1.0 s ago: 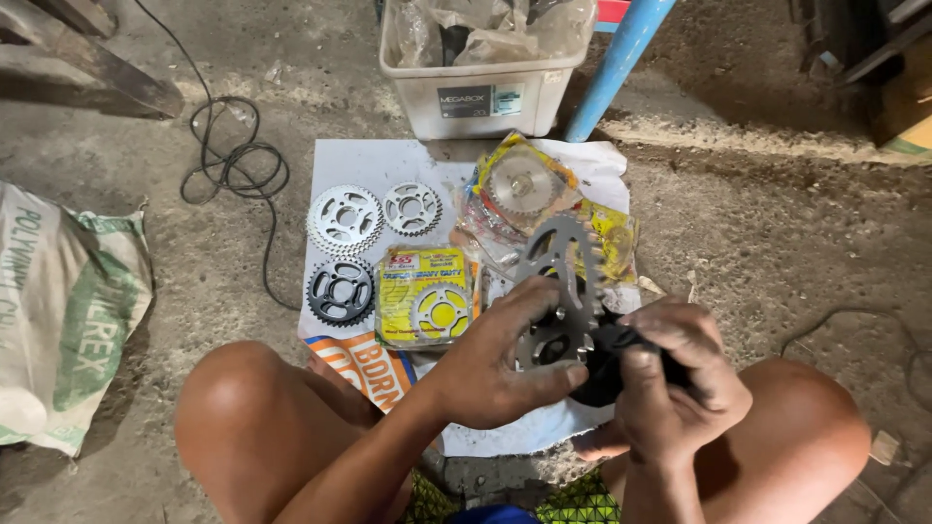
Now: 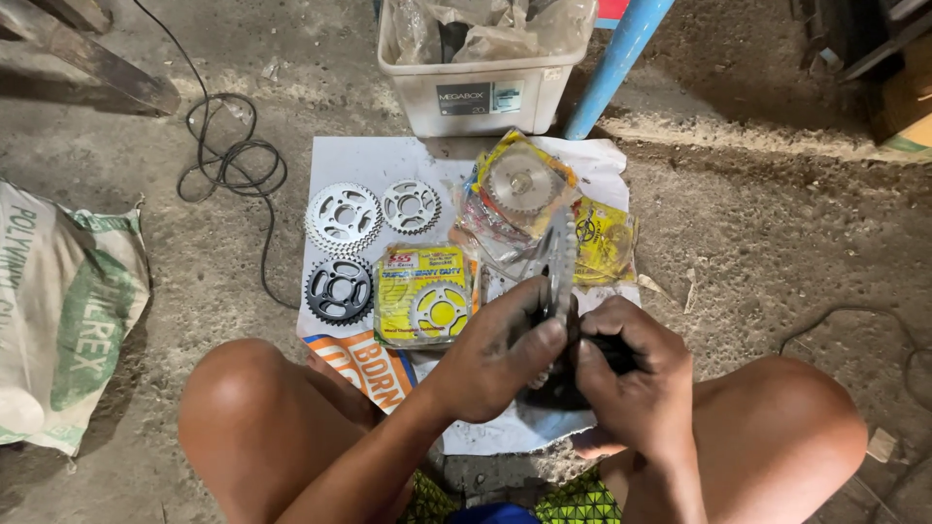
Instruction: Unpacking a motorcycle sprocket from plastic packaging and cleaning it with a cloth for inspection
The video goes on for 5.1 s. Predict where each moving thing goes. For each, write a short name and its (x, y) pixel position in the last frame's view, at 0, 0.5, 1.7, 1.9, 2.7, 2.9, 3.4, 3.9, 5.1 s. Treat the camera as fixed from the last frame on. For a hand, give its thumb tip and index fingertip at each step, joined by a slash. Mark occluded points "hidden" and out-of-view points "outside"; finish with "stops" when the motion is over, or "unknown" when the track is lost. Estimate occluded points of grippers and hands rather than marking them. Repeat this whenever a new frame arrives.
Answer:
large silver metal sprocket: (558, 291) (552, 298) (539, 288) (545, 286) (557, 302) (555, 302) (545, 294) (533, 288) (546, 297)
black cloth: (585, 370) (597, 356) (567, 380) (557, 396) (587, 393) (593, 378) (579, 366) (558, 382) (585, 356)
left hand: (558, 335)/(570, 321) (559, 322)/(564, 328) (550, 324)/(554, 322) (559, 343)/(557, 331) (576, 363)/(567, 344) (573, 350)/(564, 342) (552, 323)/(551, 330) (554, 343)/(543, 339) (572, 351)/(565, 333)
right hand: (586, 349)/(583, 339) (652, 323)/(643, 304) (583, 339)/(593, 319) (593, 354)/(582, 343) (629, 356)/(611, 360) (653, 342)/(652, 326) (586, 321)/(593, 323) (589, 352)/(584, 343) (595, 327)/(598, 331)

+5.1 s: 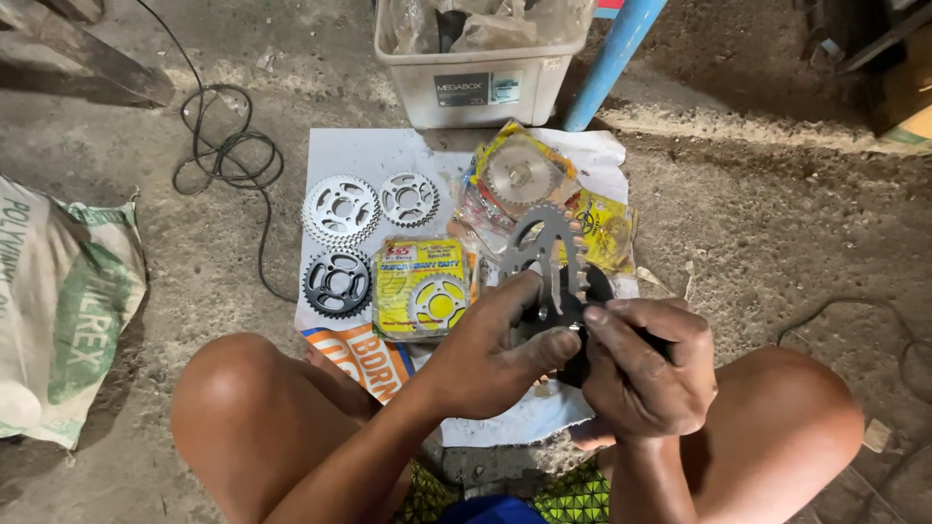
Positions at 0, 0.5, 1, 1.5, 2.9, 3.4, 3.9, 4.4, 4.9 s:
black cloth: (585, 346) (574, 351) (576, 369) (569, 390) (604, 361) (595, 367) (573, 375) (580, 378) (586, 374)
left hand: (573, 341)/(565, 323) (551, 314)/(553, 314) (554, 325)/(548, 328) (566, 342)/(557, 337) (595, 388)/(582, 323) (598, 397)/(570, 328) (571, 333)/(567, 325) (589, 350)/(555, 324) (586, 344)/(558, 321)
right hand: (595, 317)/(599, 321) (575, 338)/(578, 322) (578, 341)/(597, 320) (588, 357)/(582, 368) (650, 329)/(649, 315) (621, 341)/(622, 331) (592, 331)/(596, 330) (603, 336)/(617, 326) (597, 342)/(608, 320)

